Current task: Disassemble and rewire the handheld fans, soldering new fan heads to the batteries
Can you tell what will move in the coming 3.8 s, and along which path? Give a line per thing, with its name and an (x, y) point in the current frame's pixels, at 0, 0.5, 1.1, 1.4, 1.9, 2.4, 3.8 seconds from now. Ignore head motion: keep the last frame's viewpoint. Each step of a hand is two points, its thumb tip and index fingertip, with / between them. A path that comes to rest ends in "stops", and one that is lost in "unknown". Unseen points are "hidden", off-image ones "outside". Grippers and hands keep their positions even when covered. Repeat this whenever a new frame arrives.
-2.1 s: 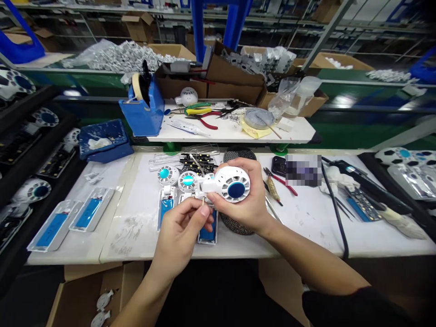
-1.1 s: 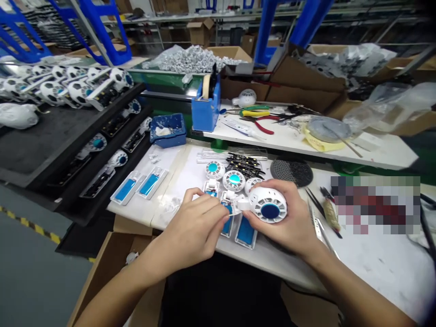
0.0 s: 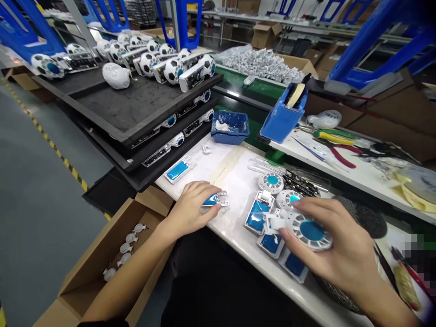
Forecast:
round white fan head with blue center: (308, 229) (236, 190) (234, 188) (233, 193) (233, 169) hidden hidden
white fan handle with blue battery: (215, 199) (204, 198) (205, 196) (206, 197) (227, 186) (222, 194) (222, 194)
left hand: (218, 204)/(223, 193) (209, 196)/(211, 198) (206, 194)/(207, 190) (207, 194)/(209, 189) (233, 188)/(226, 180) (142, 213)/(150, 212) (174, 206)/(208, 201)
right hand: (283, 226)/(293, 207) (222, 196)/(220, 187) (223, 197)/(220, 193) (222, 197)/(224, 195) (223, 158)/(218, 153) (203, 163)/(199, 149) (232, 203)/(230, 174)

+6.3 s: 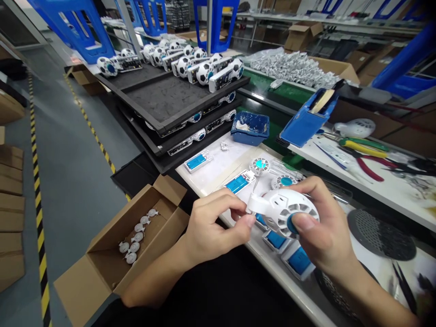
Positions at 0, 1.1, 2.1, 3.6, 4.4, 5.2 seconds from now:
round white fan head with blue center: (290, 212) (305, 235) (331, 229) (296, 230) (298, 212) (289, 220)
small white plastic hinge piece: (224, 146) (224, 146) hidden (259, 211) (264, 198) (260, 211)
left hand: (253, 216)/(249, 219) (265, 223)/(271, 224) (232, 154)/(234, 156) (263, 217)/(258, 206) (272, 218)/(269, 233) (239, 222)/(238, 228)
right hand: (289, 209)/(287, 199) (311, 230)/(293, 215) (336, 222)/(320, 213) (266, 227)/(288, 206) (271, 208)/(290, 192) (267, 217)/(280, 200)

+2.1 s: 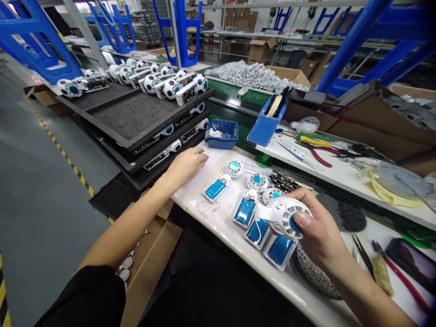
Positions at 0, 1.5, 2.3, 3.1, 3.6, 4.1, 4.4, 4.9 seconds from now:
round white fan head with blue center: (290, 217) (259, 225) (263, 208) (256, 216) (247, 197) (206, 164) (201, 165) (201, 167)
small white plastic hinge piece: hidden (215, 216) (226, 201) (224, 213) (212, 201) (187, 168) (181, 171) (184, 171)
left hand: (206, 161)/(208, 163) (229, 218)/(225, 209) (239, 217)/(241, 231) (214, 227)/(215, 233) (200, 198)/(202, 179) (186, 180)/(185, 169) (183, 175)/(183, 177) (181, 174)/(181, 176)
right hand: (291, 210)/(282, 204) (236, 227)/(247, 204) (240, 208)/(253, 190) (239, 216)/(247, 199) (227, 197)/(232, 185) (194, 165)/(193, 162) (189, 171)/(189, 164) (190, 173)/(190, 171)

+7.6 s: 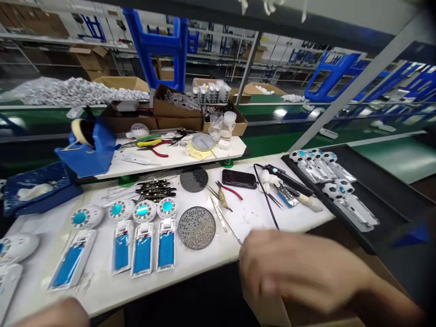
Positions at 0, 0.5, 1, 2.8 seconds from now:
black smartphone: (239, 179) (242, 177) (240, 177) (207, 196)
black corded electric screwdriver: (290, 180) (290, 180) (290, 180) (236, 202)
right hand: (270, 285)/(259, 284) (245, 187)/(243, 166) (249, 178)/(246, 177) (244, 195)/(234, 181)

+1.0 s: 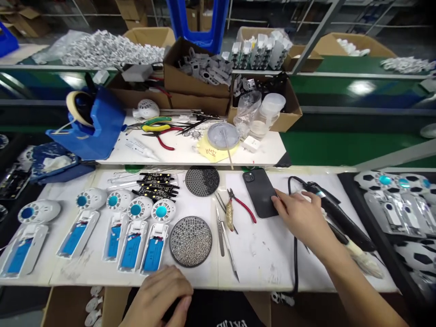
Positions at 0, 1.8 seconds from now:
black smartphone: (261, 192) (194, 239)
black corded electric screwdriver: (341, 216) (224, 297)
left hand: (182, 290)/(191, 300) (160, 232)/(158, 224)
right hand: (274, 197)/(271, 191) (239, 306)/(234, 248)

